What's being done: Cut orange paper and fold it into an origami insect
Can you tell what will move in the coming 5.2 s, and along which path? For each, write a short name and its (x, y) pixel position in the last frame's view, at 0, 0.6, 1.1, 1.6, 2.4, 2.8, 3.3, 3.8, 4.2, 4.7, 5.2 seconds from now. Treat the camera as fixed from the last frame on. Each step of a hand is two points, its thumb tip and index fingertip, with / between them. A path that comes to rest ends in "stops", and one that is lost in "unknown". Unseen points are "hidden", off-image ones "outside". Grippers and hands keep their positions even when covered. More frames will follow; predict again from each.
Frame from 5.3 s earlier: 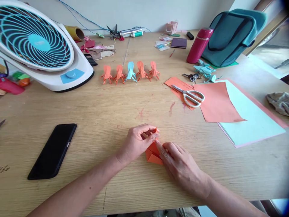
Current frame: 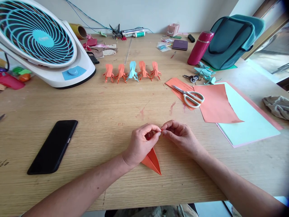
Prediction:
folded orange origami paper: (152, 159) (149, 159) (149, 159) (151, 151) (148, 153) (148, 154) (149, 162) (148, 165) (143, 168) (144, 169) (148, 166)
left hand: (159, 133)/(161, 134) (157, 135)/(160, 134) (157, 135)/(159, 130) (154, 138)/(156, 138) (149, 142)/(150, 141) (144, 149)/(149, 146) (144, 150)/(150, 150) (146, 152)/(150, 152) (146, 153)/(150, 153) (147, 154)/(151, 153) (146, 153)/(153, 154)
right hand: (162, 131)/(162, 132) (163, 129)/(164, 132) (160, 133)/(160, 136) (167, 135)/(163, 133) (157, 153)/(150, 148) (162, 155)/(155, 153) (169, 170)/(154, 161) (164, 176)/(152, 164) (164, 177)/(148, 169) (157, 195)/(146, 173) (162, 193)/(149, 176)

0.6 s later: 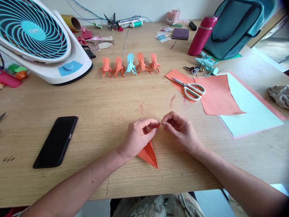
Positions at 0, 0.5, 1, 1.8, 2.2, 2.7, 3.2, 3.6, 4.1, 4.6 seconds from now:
folded orange origami paper: (149, 152) (149, 152) (151, 144) (148, 146) (148, 147) (149, 155) (148, 157) (144, 160) (144, 161) (148, 159)
left hand: (156, 128)/(159, 127) (156, 129)/(158, 123) (154, 131)/(155, 131) (148, 135)/(149, 134) (143, 142)/(149, 139) (143, 143)/(150, 143) (146, 145)/(150, 145) (146, 146)/(150, 146) (147, 147)/(151, 146) (146, 146)/(153, 147)
right hand: (162, 122)/(163, 125) (159, 126)/(159, 129) (166, 128)/(162, 126) (157, 146)/(150, 142) (162, 147)/(155, 146) (168, 161)/(153, 153) (164, 167)/(153, 156) (164, 169)/(148, 161) (157, 185)/(146, 165) (162, 183)/(149, 168)

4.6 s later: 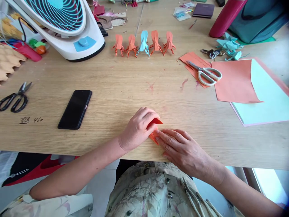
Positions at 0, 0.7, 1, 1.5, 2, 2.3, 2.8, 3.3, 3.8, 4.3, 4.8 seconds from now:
folded orange origami paper: (154, 131) (153, 131) (153, 131) (153, 131) (156, 131) (156, 133) (151, 138) (155, 136) (150, 139) (153, 136) (153, 135)
left hand: (153, 121)/(160, 121) (154, 120)/(157, 121) (155, 124)/(157, 124) (155, 123)/(157, 124) (154, 124)/(157, 124) (153, 126)/(155, 129) (149, 131)/(151, 136) (153, 124)/(153, 129) (151, 129)/(151, 135) (148, 124)/(152, 129) (144, 127)/(152, 130)
right hand: (165, 153)/(154, 139) (162, 152)/(157, 141) (162, 151)/(156, 140) (164, 149)/(154, 136) (165, 149)/(156, 140) (166, 149)/(161, 147) (169, 147)/(161, 143) (171, 140)/(164, 132) (163, 143)/(154, 139) (159, 133)/(154, 130) (158, 129)/(155, 131)

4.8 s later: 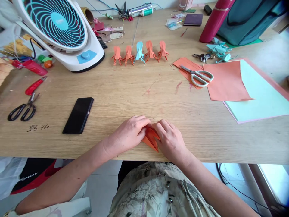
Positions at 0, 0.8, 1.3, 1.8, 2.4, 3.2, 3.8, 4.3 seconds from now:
folded orange origami paper: (150, 136) (147, 141) (150, 139) (162, 121) (159, 111) (161, 111) (159, 112) (158, 117)
left hand: (142, 129)/(150, 131) (147, 130)/(148, 133) (144, 133)/(146, 135) (161, 120)/(162, 121) (154, 116)/(160, 112) (154, 116)/(160, 115) (152, 112)/(154, 112) (154, 114)/(156, 114)
right hand: (155, 130)/(153, 132) (155, 142)/(148, 140) (158, 137)/(152, 132) (167, 124)/(160, 120) (165, 118)/(163, 116) (168, 117)/(165, 116) (174, 112)/(174, 113) (167, 117)/(165, 118)

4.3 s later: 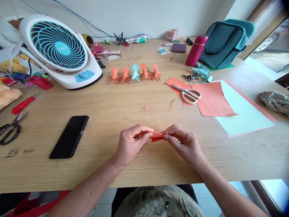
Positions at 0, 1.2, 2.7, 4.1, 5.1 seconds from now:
folded orange origami paper: (156, 136) (156, 144) (151, 138) (157, 143) (158, 135)
left hand: (151, 134)/(153, 133) (157, 142)/(161, 143) (149, 131)/(151, 130) (154, 139)/(154, 144) (161, 127)/(159, 131)
right hand: (165, 136)/(162, 138) (161, 142)/(159, 146) (163, 141)/(161, 144) (165, 141)/(162, 145) (166, 138)/(169, 144)

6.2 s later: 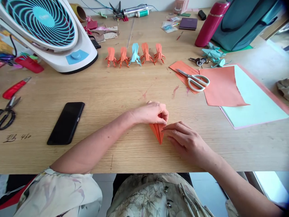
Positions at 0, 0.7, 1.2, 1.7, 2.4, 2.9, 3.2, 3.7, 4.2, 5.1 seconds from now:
folded orange origami paper: (158, 129) (158, 125) (158, 125) (159, 126) (159, 127) (159, 126) (157, 128) (154, 129) (150, 125) (147, 118)
left hand: (164, 123)/(164, 125) (154, 131)/(162, 131) (153, 130)/(162, 126) (153, 129)/(161, 125) (155, 130)/(161, 124) (154, 130)/(159, 126) (153, 130)/(154, 130) (148, 128)/(148, 128) (143, 118)/(148, 115) (148, 123)/(144, 102)
right hand: (172, 137)/(161, 136) (173, 145)/(160, 139) (175, 145)/(161, 138) (173, 139)/(163, 128) (176, 152)/(163, 144) (172, 147)/(160, 143) (161, 128)/(158, 131) (158, 127)/(153, 127) (159, 119)/(152, 119) (159, 116)/(155, 117)

